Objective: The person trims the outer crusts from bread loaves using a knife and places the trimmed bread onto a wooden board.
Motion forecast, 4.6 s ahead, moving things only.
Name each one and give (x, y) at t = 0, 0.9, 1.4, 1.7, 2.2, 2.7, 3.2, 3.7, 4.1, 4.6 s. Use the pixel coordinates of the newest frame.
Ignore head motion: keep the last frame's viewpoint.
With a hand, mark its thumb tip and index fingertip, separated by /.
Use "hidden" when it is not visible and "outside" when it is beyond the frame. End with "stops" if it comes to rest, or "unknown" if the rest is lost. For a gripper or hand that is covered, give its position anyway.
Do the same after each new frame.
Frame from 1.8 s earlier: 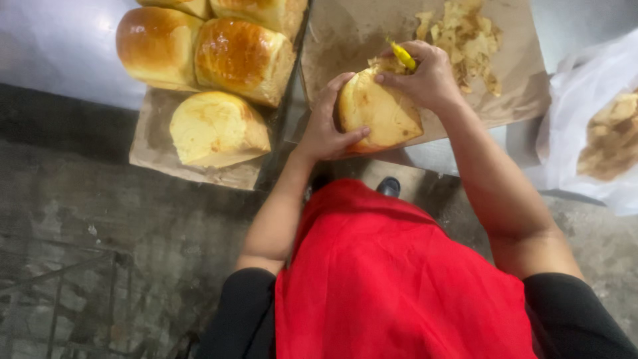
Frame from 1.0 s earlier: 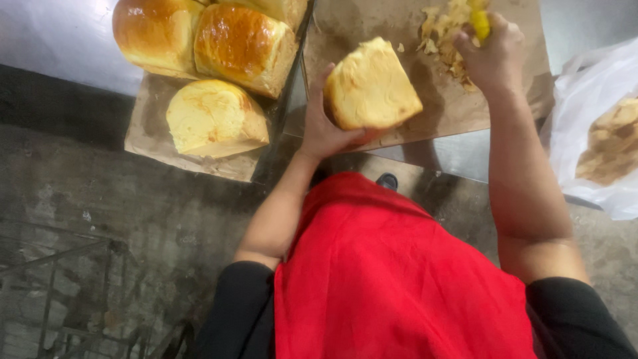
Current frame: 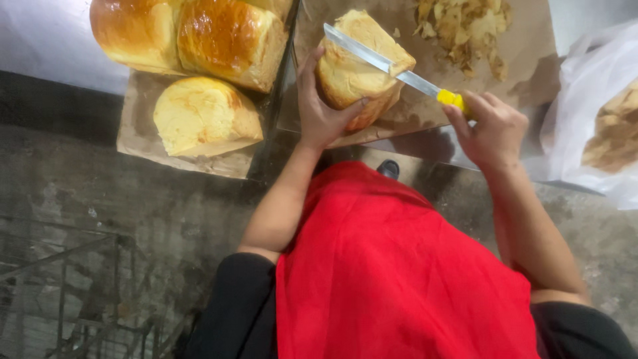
long knife with yellow and green handle: (411, 80) (436, 57) (491, 2) (429, 33) (392, 48) (398, 44) (396, 40) (409, 43) (409, 29) (363, 68)
bread loaf with pale trimmed sides: (363, 68) (363, 74) (350, 61) (349, 75) (345, 59) (346, 57) (350, 62) (349, 64) (353, 71) (344, 51)
left hand: (366, 101)/(319, 50) (367, 110)/(320, 58) (345, 96)/(290, 45) (293, 86)/(323, 82) (316, 49)/(310, 21) (327, 57)/(313, 25) (332, 66)/(318, 30) (329, 66)/(316, 28) (334, 79)/(318, 40) (353, 96)/(298, 35)
right hand: (449, 109)/(465, 102) (428, 98)/(421, 95) (442, 37)/(446, 39) (421, 73)/(410, 69) (419, 73)/(426, 56) (430, 73)/(438, 57) (429, 67)/(435, 47) (445, 77)/(453, 57) (407, 45)/(404, 46) (405, 91)/(412, 77)

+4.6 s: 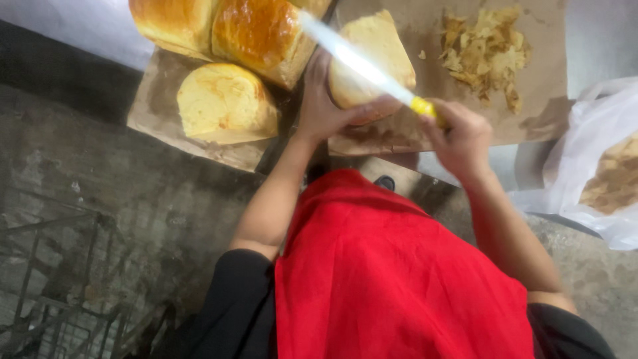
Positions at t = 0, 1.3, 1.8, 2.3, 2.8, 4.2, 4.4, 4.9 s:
long knife with yellow and green handle: (387, 85) (403, 89) (419, 83) (437, 89) (453, 89) (344, 112) stops
bread loaf with pale trimmed sides: (371, 66) (375, 68) (374, 69) (374, 69) (372, 71) (270, 112) (268, 94) (398, 72)
left hand: (372, 109)/(330, 45) (371, 96)/(329, 45) (375, 100)/(337, 43) (372, 99)/(335, 44) (375, 109)/(344, 31) (218, 178)/(211, 142) (220, 167)/(196, 133) (360, 110)/(338, 65)
right hand: (424, 112)/(432, 100) (429, 121)/(440, 105) (447, 119)/(459, 109) (456, 122)/(468, 114) (455, 114)/(468, 102) (332, 88)/(311, 98) (341, 71)/(315, 71) (445, 92)/(426, 81)

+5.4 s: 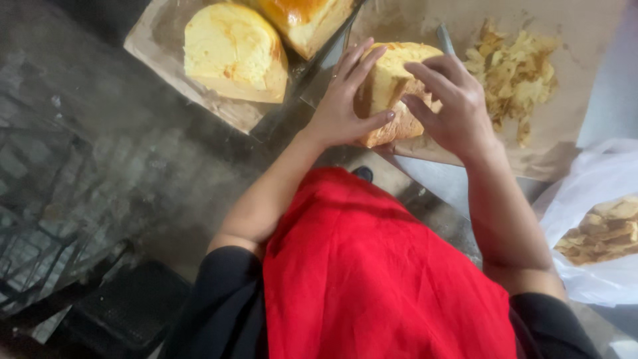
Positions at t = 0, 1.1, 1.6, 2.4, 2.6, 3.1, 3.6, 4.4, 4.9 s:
long knife with yellow and green handle: (447, 44) (447, 44) (447, 44) (447, 44) (447, 44) (447, 44) (447, 44) (447, 44) (467, 94)
bread loaf with pale trimmed sides: (401, 92) (362, 81) (360, 73) (237, 29) (251, 30) (254, 38) (156, 1) stops
bread loaf with glossy golden top: (309, 20) (309, 20) (309, 20) (309, 20) (309, 20) (309, 20) (309, 20) (340, 22) (392, 81)
left hand: (392, 117)/(382, 48) (314, 61)/(322, 43) (304, 97)/(292, 62) (170, 29)/(183, 3) (190, 23)/outside (181, 15)/outside (287, 29)/outside (378, 78)/outside (352, 65)/(354, 41)
right hand: (409, 95)/(413, 64) (441, 100)/(440, 98) (411, 86)/(380, 79) (262, 28)/(258, 4) (269, 27)/(271, 6) (268, 38)/(270, 7) (377, 56)/(388, 44) (390, 43)/(369, 18) (400, 89)/(412, 46)

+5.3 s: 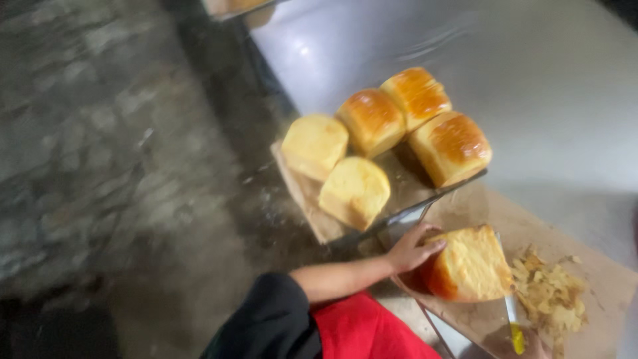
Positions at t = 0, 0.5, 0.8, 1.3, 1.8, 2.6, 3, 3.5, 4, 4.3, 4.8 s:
long knife with yellow and green handle: (512, 317) (529, 314) (530, 287) (494, 275) (501, 298) (502, 296) (503, 319) (483, 308) (495, 319) (491, 317) (489, 315)
bread loaf with glossy golden top: (469, 264) (506, 262) (522, 265) (508, 266) (501, 268) (488, 270) (486, 266) stops
left hand: (445, 245)/(441, 233) (470, 256)/(469, 230) (475, 254)/(478, 231) (465, 261)/(467, 239) (463, 262)/(469, 241) (456, 263)/(465, 243) (455, 255)/(464, 234) (492, 238)/(487, 233) (486, 230)/(490, 229) (493, 235)/(484, 233) (485, 235)/(482, 233)
right hand: (516, 311)/(543, 305) (514, 321)/(541, 325) (529, 330)/(542, 333) (492, 308)/(505, 309) (499, 327)/(510, 330) (497, 326)/(508, 326) (495, 351)/(502, 352) (475, 343)/(480, 341) (480, 347)/(483, 347) (477, 345)/(481, 347) (474, 344)/(479, 346)

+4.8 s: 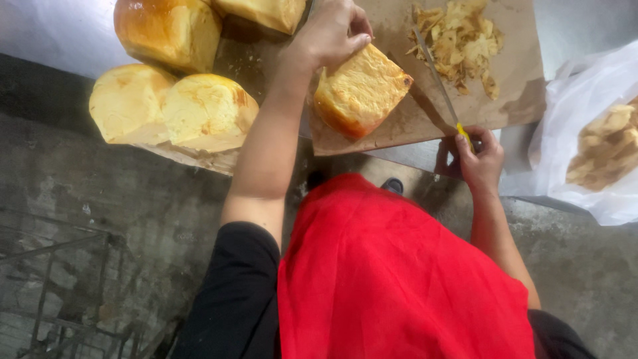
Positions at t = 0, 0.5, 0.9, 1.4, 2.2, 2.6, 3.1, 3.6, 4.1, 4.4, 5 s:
long knife with yellow and green handle: (448, 102) (448, 102) (436, 100) (428, 123) (425, 100) (416, 88) (431, 103) (411, 58) (423, 30) (471, 14) (422, 91)
bread loaf with glossy golden top: (363, 92) (363, 92) (361, 81) (362, 76) (363, 77) (362, 81) (363, 83) (362, 84) (354, 84) (354, 95) (363, 98)
left hand: (368, 36)/(366, 35) (388, 23)/(384, 13) (373, 139)/(319, 80) (369, 115)/(325, 68) (364, 120)/(326, 76) (363, 121)/(328, 79) (363, 123)/(327, 81) (368, 134)/(311, 81) (351, 121)/(299, 77) (320, 114)/(328, 99) (360, 159)/(317, 89)
right hand: (459, 135)/(466, 131) (459, 135)/(466, 131) (453, 136)/(460, 126) (455, 149)/(464, 138) (453, 129)/(464, 120) (442, 117)/(449, 107) (455, 133)/(461, 122) (393, 91)/(404, 74) (396, 47)/(394, 51) (444, 37)/(449, 50) (420, 116)/(415, 106)

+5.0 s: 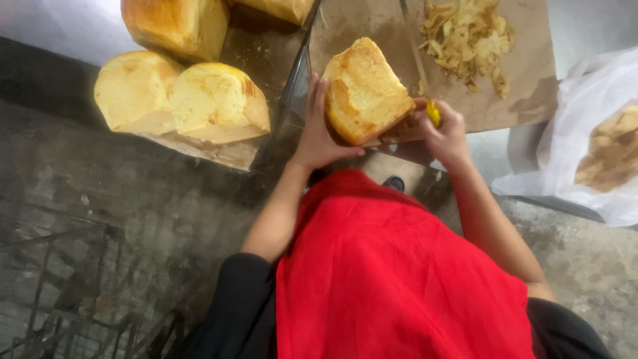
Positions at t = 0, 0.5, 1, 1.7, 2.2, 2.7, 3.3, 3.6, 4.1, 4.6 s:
long knife with yellow and green handle: (425, 90) (433, 72) (392, 83) (418, 89) (455, 94) (465, 99) (418, 79) (400, 68) (406, 73) (384, 46)
left hand: (362, 153)/(322, 81) (340, 91)/(320, 69) (354, 96)/(340, 58) (353, 104)/(343, 62) (352, 69)/(346, 48) (383, 16)/outside (357, 66)/(356, 51) (363, 72)/(361, 56) (361, 73)/(360, 59) (364, 80)/(367, 63)
right hand: (422, 114)/(417, 104) (425, 79)/(428, 68) (418, 104)/(428, 90) (447, 112)/(455, 93) (468, 123)/(477, 114) (474, 129)/(482, 123) (440, 101)/(449, 87) (424, 91)/(432, 76) (432, 99)/(439, 84) (402, 70)/(410, 50)

